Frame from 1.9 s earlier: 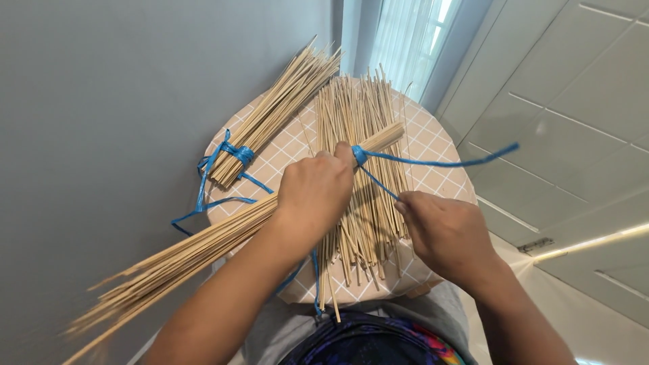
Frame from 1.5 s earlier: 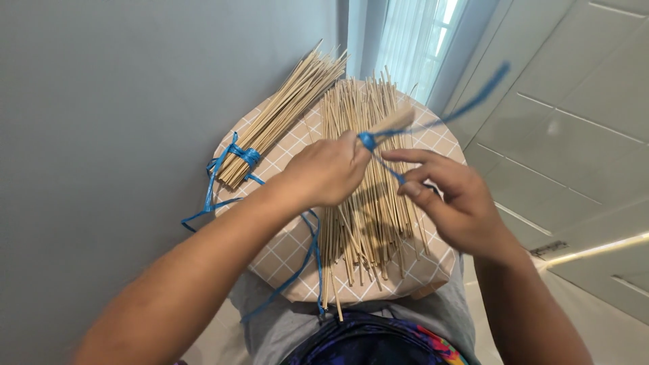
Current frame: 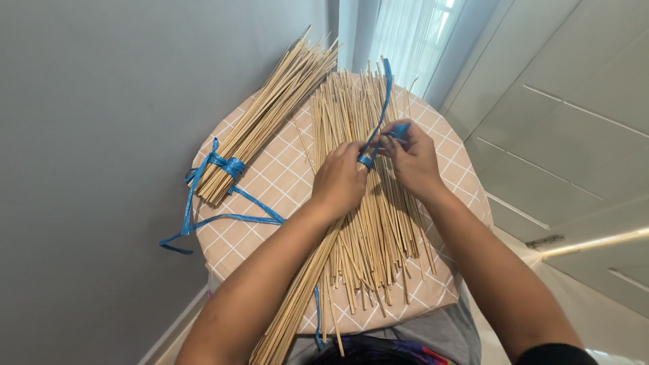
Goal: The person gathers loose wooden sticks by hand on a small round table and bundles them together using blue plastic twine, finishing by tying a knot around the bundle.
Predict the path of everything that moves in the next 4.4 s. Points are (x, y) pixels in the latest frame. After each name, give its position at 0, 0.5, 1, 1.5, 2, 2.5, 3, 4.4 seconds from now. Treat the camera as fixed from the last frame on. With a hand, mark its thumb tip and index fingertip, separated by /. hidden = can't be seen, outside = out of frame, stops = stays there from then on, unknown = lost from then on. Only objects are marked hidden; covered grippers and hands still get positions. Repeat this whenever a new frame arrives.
left hand: (362, 171)/(365, 146) (362, 160)/(371, 150) (364, 160)/(370, 154) (354, 156)/(357, 158) (360, 160)/(366, 154) (360, 158)/(365, 150) (355, 156)/(349, 160) (350, 150)/(350, 158)
right hand: (380, 135)/(380, 129) (380, 132)/(383, 129) (367, 143)/(368, 136) (360, 149)/(360, 146) (368, 139)/(368, 145) (367, 142)/(369, 142) (379, 149)/(373, 127) (362, 160)/(366, 158)

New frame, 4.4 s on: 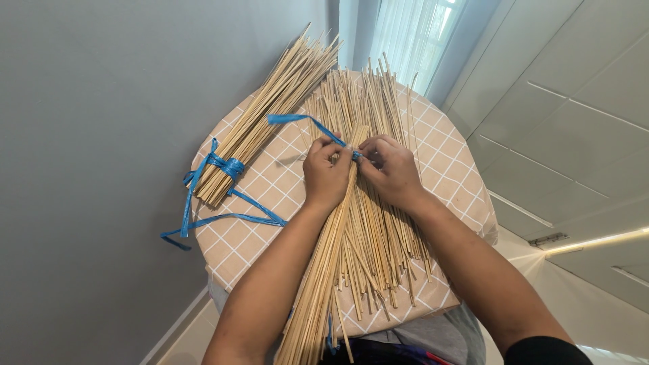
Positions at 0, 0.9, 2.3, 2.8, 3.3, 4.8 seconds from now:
blue plastic twine: (355, 154) (352, 155) (353, 157) (356, 155) (364, 155) (369, 157)
left hand: (348, 147)/(349, 156) (341, 144)/(337, 150) (334, 150)/(329, 153) (334, 150)/(330, 153) (348, 142)/(350, 144) (371, 155)/(371, 146)
right hand: (360, 157)/(365, 156) (355, 165)/(362, 153) (374, 164)/(372, 168) (379, 163)/(376, 169) (379, 154)/(381, 166) (368, 162)/(366, 149)

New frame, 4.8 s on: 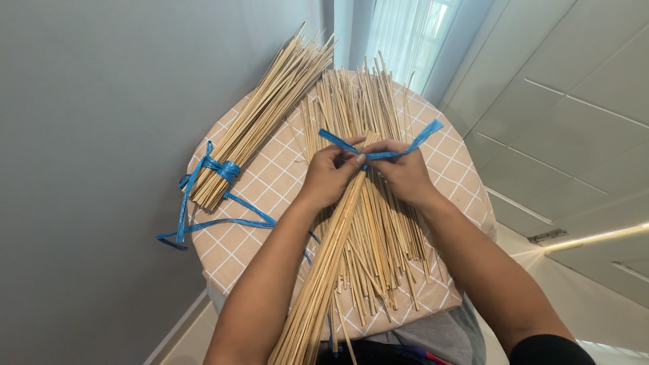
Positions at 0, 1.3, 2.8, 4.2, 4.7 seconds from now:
bundle of wooden sticks: (327, 253) (327, 253) (327, 253) (289, 220) (316, 183)
blue plastic twine: (364, 157) (358, 159) (343, 154) (328, 103) (217, 69)
left hand: (366, 155)/(366, 147) (358, 157)/(356, 161) (327, 146)/(322, 151) (310, 222)/(299, 192) (295, 139)/(283, 111)
right hand: (363, 162)/(361, 150) (370, 163)/(369, 160) (364, 176)/(366, 174) (383, 140)/(383, 131) (362, 145)/(373, 102)

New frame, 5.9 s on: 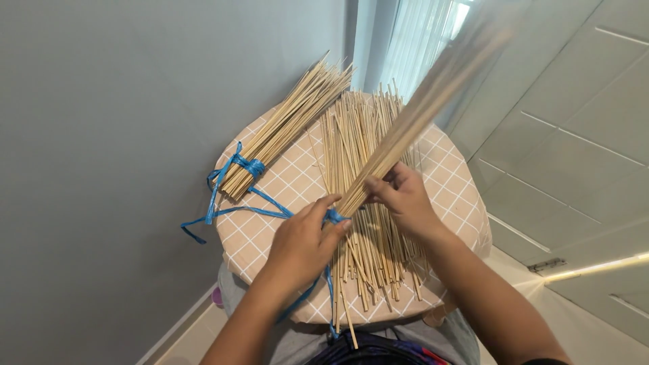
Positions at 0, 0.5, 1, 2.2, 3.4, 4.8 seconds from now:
bundle of wooden sticks: (416, 117) (303, 89) (284, 107) (284, 106) (278, 103) (278, 103)
blue plastic twine: (336, 215) (254, 164) (243, 153) (231, 141) (223, 142) (223, 142)
handful of wooden sticks: hidden hidden (391, 191) (391, 191) (386, 178) (373, 178)
pile of loose wooden sticks: (370, 213) (370, 213) (370, 213) (370, 213) (365, 157) (362, 173)
left hand: (351, 224)/(338, 192) (267, 169)/(259, 144) (249, 154)/(245, 134) (267, 171)/(243, 125) (363, 173)/(340, 148) (370, 174)/(342, 140)
right hand: (368, 173)/(367, 169) (390, 219)/(391, 184) (406, 234)/(403, 214) (410, 229)/(409, 212) (387, 194)/(399, 169) (365, 162)/(386, 157)

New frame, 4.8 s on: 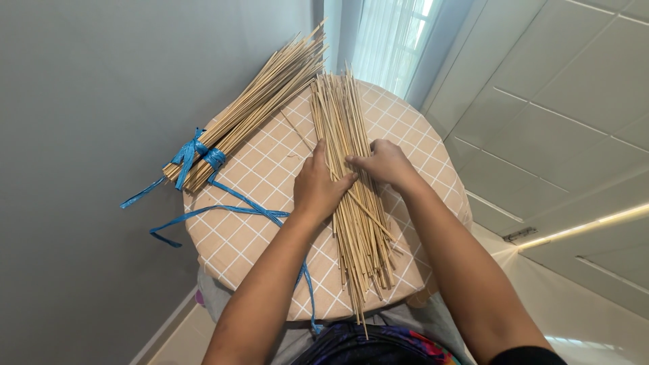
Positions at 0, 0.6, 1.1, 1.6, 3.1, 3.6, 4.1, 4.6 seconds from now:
handful of wooden sticks: (357, 177) (356, 176) (359, 174) (360, 174) (361, 175) (393, 153) (404, 142) (401, 134)
left hand: (354, 176)/(322, 141) (351, 177)/(322, 142) (351, 177)/(322, 142) (351, 179)/(323, 144) (353, 184)/(323, 143) (351, 184)/(322, 143) (353, 181)/(326, 148) (365, 157)/(364, 144)
right hand: (347, 162)/(368, 154) (340, 159)/(363, 157) (335, 160)/(356, 156) (347, 159)/(365, 153) (335, 163)/(354, 155) (375, 145)/(382, 128) (382, 134)/(384, 111) (377, 120)/(378, 95)

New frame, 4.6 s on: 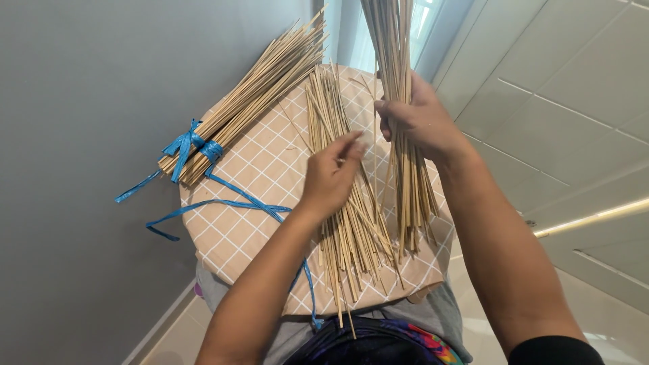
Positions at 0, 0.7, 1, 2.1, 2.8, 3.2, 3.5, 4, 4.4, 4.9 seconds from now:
handful of wooden sticks: (402, 122) (454, 66) (473, 45) (475, 55) (459, 64) (450, 61) (457, 61) (340, 81) (353, 80) (405, 67)
single wooden stick: hidden (434, 188) (434, 188) (434, 188) (434, 188) (434, 188) (434, 188) (407, 160) (415, 153) (467, 56)
left hand: (364, 144)/(363, 132) (446, 168)/(419, 118) (449, 154)/(424, 121) (426, 168)/(418, 164) (419, 162)/(408, 155) (413, 168)/(407, 159) (419, 166)/(415, 157) (388, 141)/(389, 130) (394, 145)/(396, 140) (425, 159)/(410, 148)
right hand: (377, 107)/(379, 81) (416, 73)/(443, 38) (422, 68)/(454, 42) (407, 111)/(432, 62) (389, 127)/(399, 113) (396, 125)/(400, 125) (388, 122)/(401, 109) (414, 176)/(418, 173) (417, 167)/(418, 166) (423, 127)/(424, 122)

